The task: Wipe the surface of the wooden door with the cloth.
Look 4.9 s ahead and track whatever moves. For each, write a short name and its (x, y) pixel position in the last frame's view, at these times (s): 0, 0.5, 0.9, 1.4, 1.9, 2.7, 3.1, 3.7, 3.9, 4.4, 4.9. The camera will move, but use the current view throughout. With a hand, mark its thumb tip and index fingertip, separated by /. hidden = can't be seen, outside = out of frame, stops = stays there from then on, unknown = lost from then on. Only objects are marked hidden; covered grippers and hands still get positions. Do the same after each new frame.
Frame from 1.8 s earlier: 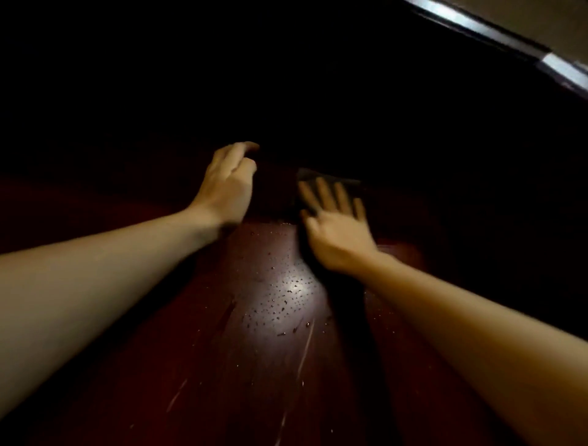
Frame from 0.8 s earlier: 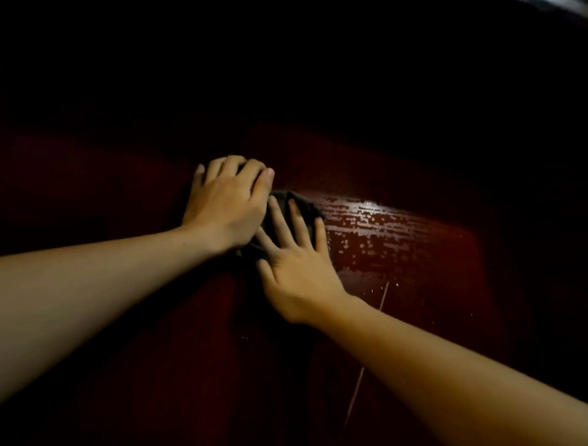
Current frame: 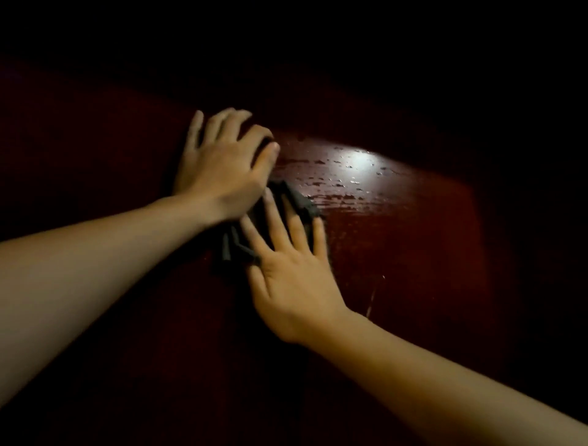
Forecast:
dark gray cleaning cloth: (274, 221) (491, 240) (286, 318) (480, 285) (518, 307) (516, 341) (480, 174) (436, 151) (433, 164) (407, 165) (334, 367)
left hand: (272, 145)/(268, 134) (311, 181)/(294, 150) (359, 195)/(340, 174) (376, 209)/(358, 184) (462, 240)/(440, 218) (447, 235)/(427, 212) (413, 223)/(398, 190) (377, 188)/(362, 157) (367, 199)/(358, 163) (323, 189)/(321, 145) (274, 203)/(270, 152)
right hand: (247, 261)/(237, 206) (473, 252)/(484, 226) (284, 370)/(258, 311) (451, 309)/(461, 269) (506, 324)/(511, 287) (491, 369)/(489, 320) (461, 187)/(463, 161) (418, 164)/(422, 136) (413, 182)/(414, 150) (375, 179)/(384, 143) (317, 409)/(305, 352)

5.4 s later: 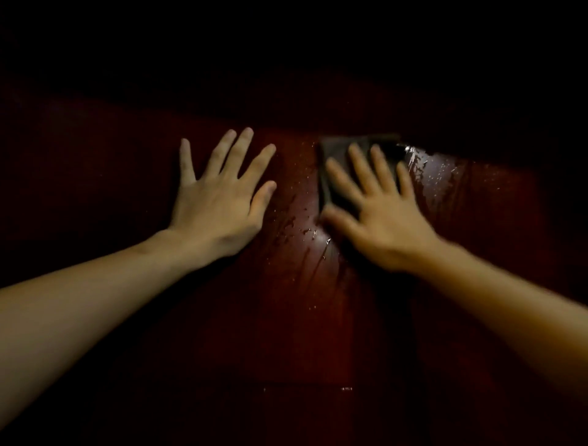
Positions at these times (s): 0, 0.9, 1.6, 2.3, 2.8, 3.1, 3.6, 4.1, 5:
dark gray cleaning cloth: (360, 173) (230, 279) (143, 252) (105, 145) (105, 73) (37, 291) (119, 296) outside (160, 396)
left hand: (271, 180)/(268, 140) (160, 176)/(157, 129) (60, 148)/(93, 120) (11, 126)/(38, 88) outside/(2, 47) outside/(7, 55) (83, 191)/(95, 160) outside/(9, 317) outside
right hand: (324, 210)/(327, 164) (215, 347)/(196, 282) (144, 311)/(115, 262) (115, 174)/(73, 135) (81, 95)/(60, 63) (47, 336)/(5, 315) (90, 356)/(80, 292) outside outside/(131, 386)

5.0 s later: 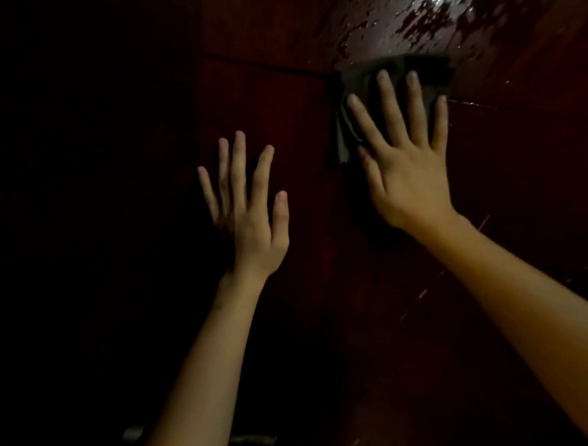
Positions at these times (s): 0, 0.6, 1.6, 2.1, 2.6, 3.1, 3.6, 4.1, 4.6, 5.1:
dark gray cleaning cloth: (393, 101) (459, 102) (522, 165) outside (514, 344) outside outside outside outside outside
left hand: (277, 185)/(264, 144) (352, 178)/(340, 138) (421, 206)/(408, 174) (462, 231)/(451, 200) (501, 236)/(502, 205) (547, 239)/(549, 207) outside outside outside (519, 244)/(519, 211)
right hand: (364, 146)/(363, 95) (418, 135)/(435, 83) (472, 200)/(495, 154) (576, 169)/outside (487, 344)/(488, 312) (572, 270)/outside outside outside outside outside

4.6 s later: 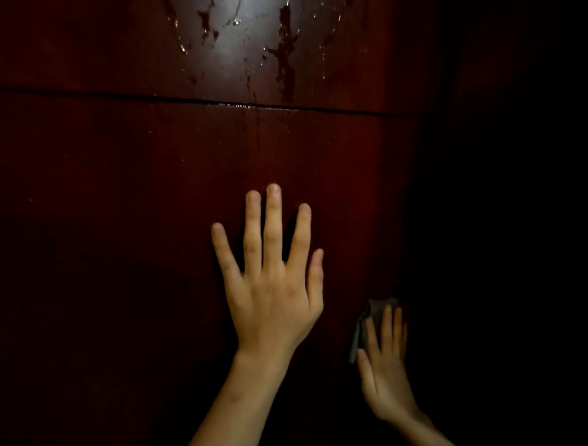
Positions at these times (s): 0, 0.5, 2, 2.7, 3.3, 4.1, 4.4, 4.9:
dark gray cleaning cloth: (380, 329) (315, 196) outside outside outside outside outside outside
left hand: (311, 247)/(296, 204) (159, 290)/(141, 242) outside outside outside outside outside outside
right hand: (364, 342)/(373, 307) (284, 232)/(296, 183) outside outside outside outside outside outside

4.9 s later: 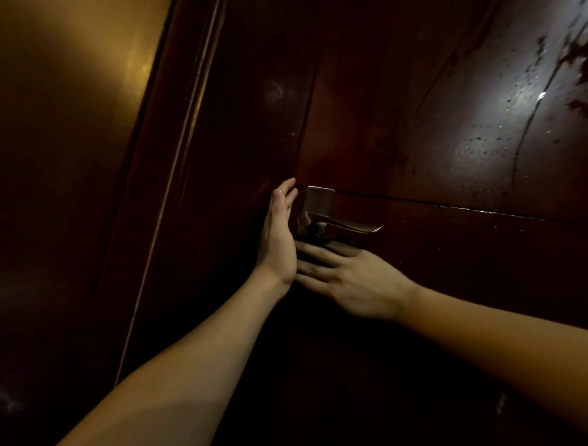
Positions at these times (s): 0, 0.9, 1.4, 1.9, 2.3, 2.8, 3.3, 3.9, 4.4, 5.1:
dark gray cleaning cloth: (317, 259) (391, 299) (477, 248) (546, 242) (529, 429) outside outside outside outside outside
left hand: (275, 186)/(295, 177) (357, 304)/(348, 257) (403, 291)/(400, 245) (442, 288)/(439, 246) (484, 294)/(503, 246) (574, 313)/outside outside outside outside outside
right hand: (328, 286)/(305, 270) (408, 336)/(373, 303) (469, 293)/(446, 247) (541, 281)/(513, 236) outside/(509, 432) outside outside outside outside outside

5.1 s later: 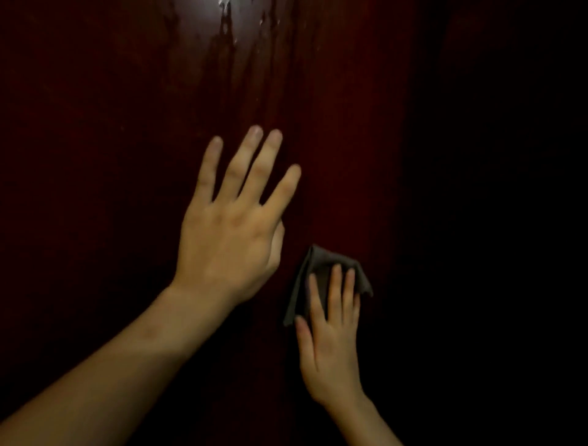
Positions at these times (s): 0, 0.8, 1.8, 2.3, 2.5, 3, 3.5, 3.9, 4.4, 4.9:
dark gray cleaning cloth: (327, 283) outside outside outside hidden hidden outside outside (51, 439) outside
left hand: (274, 213)/(289, 163) outside outside unknown
right hand: (298, 315)/(310, 272) outside outside unknown

